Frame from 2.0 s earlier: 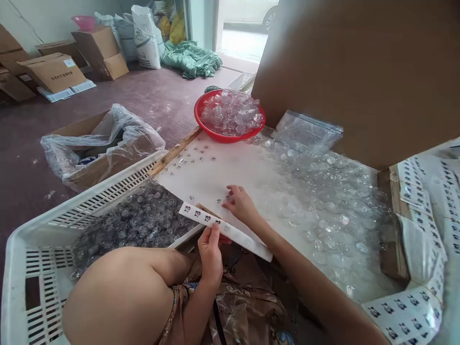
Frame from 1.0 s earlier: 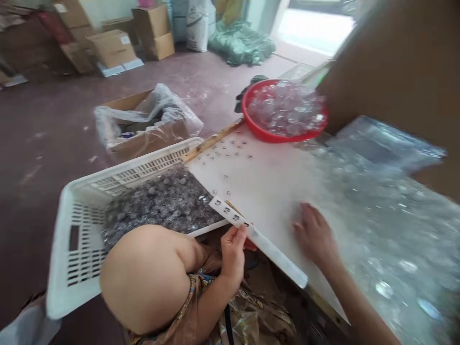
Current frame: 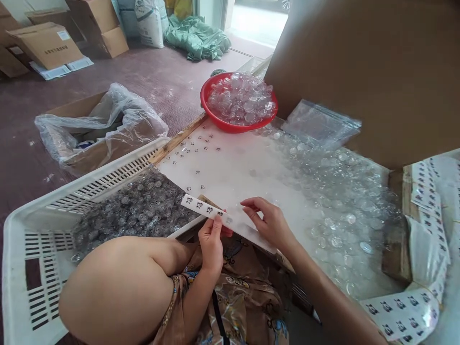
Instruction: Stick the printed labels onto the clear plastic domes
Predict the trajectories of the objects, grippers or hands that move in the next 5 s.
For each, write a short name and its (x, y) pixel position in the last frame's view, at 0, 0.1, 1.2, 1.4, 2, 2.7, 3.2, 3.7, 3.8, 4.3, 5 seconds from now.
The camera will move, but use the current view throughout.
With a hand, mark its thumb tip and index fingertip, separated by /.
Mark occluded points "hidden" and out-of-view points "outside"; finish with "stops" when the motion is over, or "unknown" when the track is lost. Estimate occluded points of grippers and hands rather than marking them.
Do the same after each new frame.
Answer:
white label strip with four printed labels: (226, 221) (225, 220) (223, 220) (223, 221) (224, 220) (224, 220) (223, 221) (219, 219) stops
left hand: (219, 216)/(226, 214) (215, 215)/(222, 213) (214, 215)/(220, 212) (213, 214)/(220, 212) (214, 215)/(221, 212) (215, 215)/(221, 212) (214, 214)/(220, 212) (208, 213)/(215, 212) stops
right hand: (246, 208)/(241, 206) (247, 205)/(244, 203) (247, 187)/(246, 181) (253, 189)/(251, 182) (251, 189)/(248, 182) (243, 181)/(240, 177) (236, 193)/(230, 190) (238, 193)/(234, 187) (236, 205)/(228, 196) (239, 205)/(237, 202) (233, 212)/(221, 209)

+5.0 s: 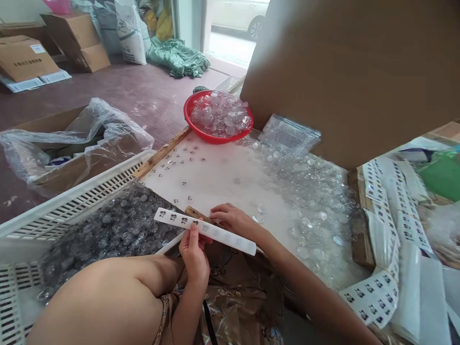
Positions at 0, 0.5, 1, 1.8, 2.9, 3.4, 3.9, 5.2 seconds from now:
small printed label: hidden hidden hidden hidden hidden hidden (193, 225) (210, 226)
small printed label: hidden hidden hidden hidden hidden hidden (182, 221) (204, 225)
small printed label: hidden hidden hidden hidden hidden hidden (172, 218) (194, 221)
small printed label: hidden hidden hidden hidden hidden hidden (161, 215) (184, 218)
left hand: (195, 225)/(200, 221) (194, 224)/(199, 220) (194, 224)/(198, 221) (196, 224)/(200, 220) (195, 225)/(201, 222) (194, 226)/(201, 224) (191, 226)/(200, 222) (208, 228)/(210, 223)
right hand: (221, 220)/(209, 219) (219, 208)/(215, 207) (238, 182)/(230, 179) (231, 183)/(230, 178) (225, 179)/(222, 178) (220, 176)/(215, 178) (224, 181)/(227, 187) (214, 228)/(210, 227)

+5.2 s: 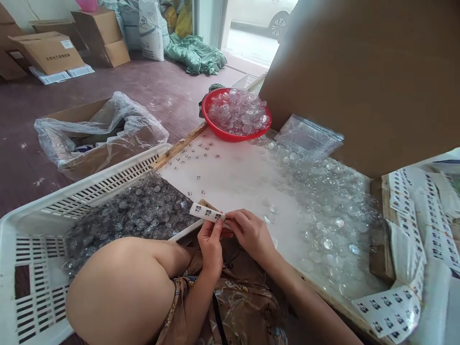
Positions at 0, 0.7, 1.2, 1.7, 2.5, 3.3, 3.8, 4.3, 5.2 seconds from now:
white label strip with four printed labels: (224, 219) (230, 235) (229, 235) (224, 224) (233, 229) (224, 227) (234, 230) stops
small printed label: (224, 218) (227, 207) (218, 202) stops
small printed label: (217, 217) (210, 219) (209, 218) (216, 215) (231, 193) (229, 196) stops
small printed label: (208, 213) (201, 212) (201, 212) (208, 211) (207, 210) (207, 209) (226, 182) (222, 186) (223, 185)
left hand: (221, 220)/(224, 216) (211, 221)/(213, 216) (211, 219)/(214, 217) (220, 219)/(222, 215) (223, 222)/(221, 216) stops
right hand: (228, 220)/(223, 220) (228, 207)/(230, 209) (221, 201)/(219, 199) (217, 215)/(217, 219) (232, 192)/(233, 194) (208, 211)/(208, 211) (228, 182)/(228, 183) (223, 187)/(221, 186) (226, 186)/(222, 188)

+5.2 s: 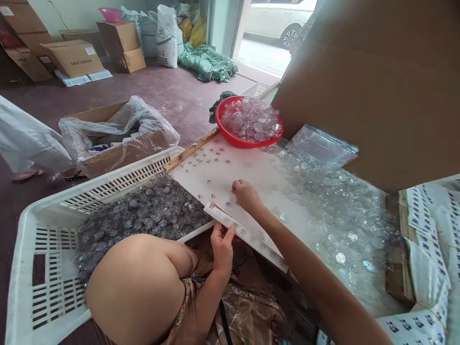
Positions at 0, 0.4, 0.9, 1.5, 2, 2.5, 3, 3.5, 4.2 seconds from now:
white label strip with four printed labels: (244, 235) (245, 234) (245, 236) (245, 236) (244, 235) (245, 236) (232, 231) (234, 231) (246, 235)
small printed label: (234, 190) (233, 189) (234, 190) (234, 191) (233, 190) (232, 190) hidden hidden (222, 195)
small printed label: (211, 207) (211, 206) (211, 207) (212, 208) (212, 208) (211, 207) (211, 207) (213, 207) (246, 180)
right hand: (236, 190)/(232, 192) (238, 193)/(231, 193) (236, 190)/(236, 191) (236, 191)/(234, 192) (236, 190)/(234, 191) (233, 190)/(232, 186) (212, 209)/(211, 208) (216, 205)/(216, 206) (247, 181)/(247, 182)

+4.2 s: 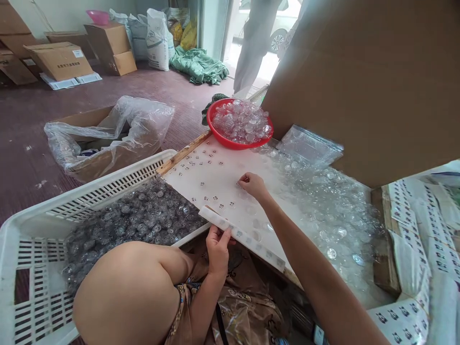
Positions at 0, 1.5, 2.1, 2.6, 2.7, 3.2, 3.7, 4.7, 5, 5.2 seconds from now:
white label strip with four printed labels: (240, 237) (225, 280) (226, 213) (243, 227) (245, 224) outside outside (453, 315) (445, 309) (445, 309)
white label strip with nine printed labels: hidden hidden (220, 217) (237, 227) (241, 229) (242, 222) (246, 225) (246, 225) (245, 228) (229, 222)
small printed label: hidden hidden hidden hidden hidden (284, 266) (288, 272) (286, 271) (289, 264) (274, 244)
small printed label: hidden hidden hidden hidden hidden (272, 255) (276, 259) (275, 258) (275, 254) (261, 237)
left hand: (230, 228)/(228, 223) (227, 250)/(234, 243) (252, 240)/(245, 217) (250, 234)/(247, 229) (253, 234)/(249, 230) (250, 231)/(245, 222) (256, 234)/(249, 225) (255, 234)/(248, 225) (252, 233)/(246, 227) (236, 225)/(231, 220)
right hand: (240, 183)/(240, 183) (249, 220)/(244, 198) (259, 217)/(259, 221) (257, 239)/(259, 240) (259, 235)/(260, 239) outside/(457, 297) outside (443, 317)/(453, 319) (429, 291)/(442, 292) (321, 243)/(317, 236)

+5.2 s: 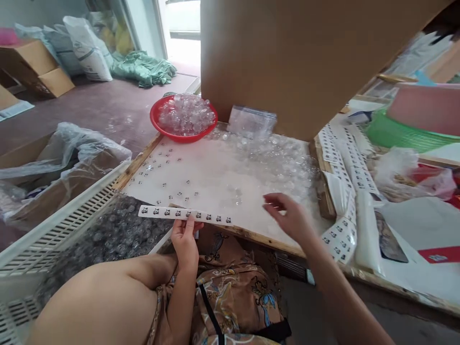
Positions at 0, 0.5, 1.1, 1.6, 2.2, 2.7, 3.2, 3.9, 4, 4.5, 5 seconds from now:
white label strip with nine printed labels: (188, 216) (170, 220) (175, 218) (177, 219) (173, 219) (169, 227) stops
small printed label: (229, 220) (210, 209) (210, 209) (212, 210) (206, 209) (200, 207) (197, 194) (193, 196) stops
small printed label: (218, 218) (202, 212) (204, 213) (205, 214) (202, 212) (196, 214) (195, 214) (197, 215) (197, 215) (208, 181) (206, 186)
clear plastic dome: hidden hidden (203, 162) (199, 182) hidden hidden (190, 195) stops
left hand: (193, 216)/(191, 213) (176, 219)/(175, 218) (178, 216)/(178, 214) (180, 216)/(180, 216) (180, 218)/(179, 215) (185, 218)/(185, 215) stops
right hand: (266, 204)/(265, 200) (196, 208)/(189, 185) (207, 168)/(202, 162) (203, 183)/(196, 182) (208, 211)/(208, 213) (206, 205)/(204, 211) (200, 194)/(200, 195) (198, 207)/(195, 206) (199, 213)/(197, 214) (209, 180)/(212, 182) (208, 185)/(207, 185)

